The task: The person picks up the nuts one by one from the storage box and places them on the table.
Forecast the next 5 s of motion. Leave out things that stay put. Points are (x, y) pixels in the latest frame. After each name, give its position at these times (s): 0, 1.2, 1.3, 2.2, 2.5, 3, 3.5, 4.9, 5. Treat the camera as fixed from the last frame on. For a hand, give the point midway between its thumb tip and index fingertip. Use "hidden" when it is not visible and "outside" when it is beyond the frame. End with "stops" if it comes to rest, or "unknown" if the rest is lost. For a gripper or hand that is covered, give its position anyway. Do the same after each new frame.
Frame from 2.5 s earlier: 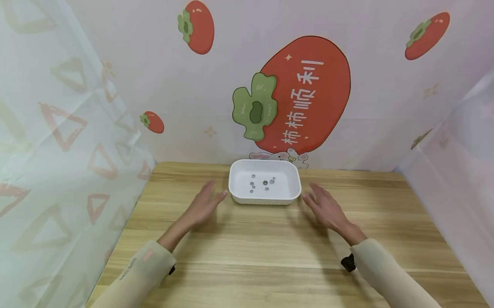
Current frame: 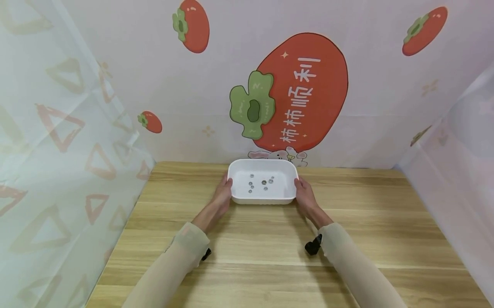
white plastic storage box: (263, 181) (266, 205) (266, 208) (265, 218) stops
left hand: (226, 176) (226, 201) (226, 204) (225, 213) (224, 214) (224, 213) (229, 210) unknown
right hand: (293, 176) (300, 200) (300, 203) (300, 215) (300, 215) (298, 215) (299, 213) (281, 207) (279, 209)

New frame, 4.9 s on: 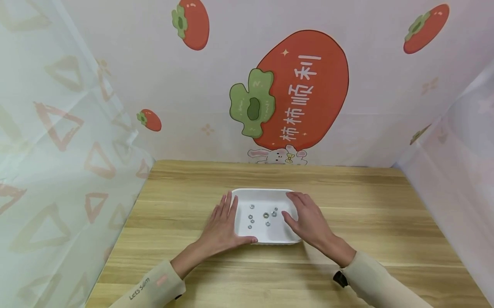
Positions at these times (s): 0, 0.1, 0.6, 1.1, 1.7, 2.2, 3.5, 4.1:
small silver nut: (268, 224) (268, 224) (268, 224) (268, 224) (269, 222) (268, 221) (269, 214) (275, 209)
right hand: (281, 205) (279, 207) (273, 219) (271, 227) (265, 225) (265, 226) (264, 218) (268, 212)

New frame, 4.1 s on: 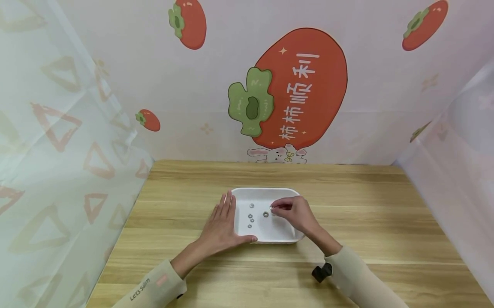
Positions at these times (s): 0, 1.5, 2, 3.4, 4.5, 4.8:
small silver nut: (272, 209) (303, 196) (316, 192) (338, 191) stops
right hand: (268, 211) (301, 197) (313, 193) (335, 192) (334, 194) (335, 196)

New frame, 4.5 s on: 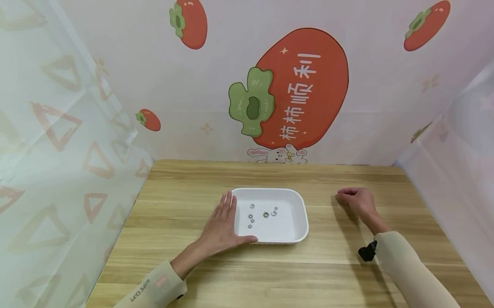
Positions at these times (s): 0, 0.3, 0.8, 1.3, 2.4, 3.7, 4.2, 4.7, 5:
right hand: (335, 195) (336, 197) (336, 198) (336, 199) (325, 188) (285, 198) (276, 208) (274, 213) (275, 215)

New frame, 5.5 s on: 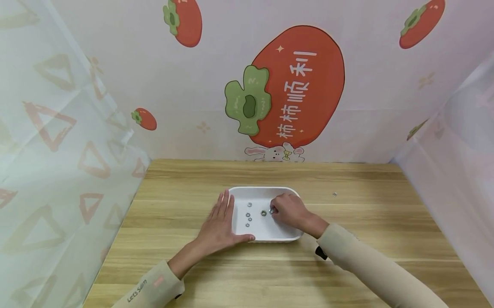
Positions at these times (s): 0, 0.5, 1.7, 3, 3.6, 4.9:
larger silver nut: (272, 211) (272, 211) (273, 207) (280, 202) (292, 196) (328, 189)
right hand: (270, 215) (270, 214) (271, 211) (277, 206) (287, 202) (326, 192)

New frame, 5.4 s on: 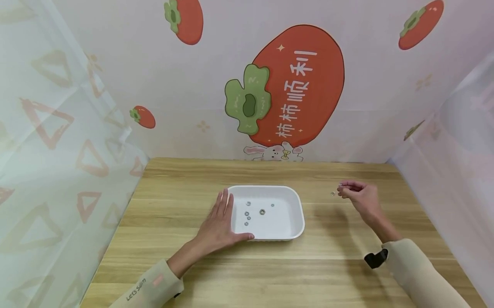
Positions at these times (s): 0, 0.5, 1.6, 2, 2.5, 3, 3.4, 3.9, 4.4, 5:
larger silver nut: (340, 186) (349, 184) (353, 191) (348, 194) (344, 196) (344, 197) (344, 197) hidden hidden hidden
right hand: (337, 187) (345, 186) (351, 193) (346, 199) (344, 200) (344, 200) (343, 200) (344, 195) (331, 191) (312, 191)

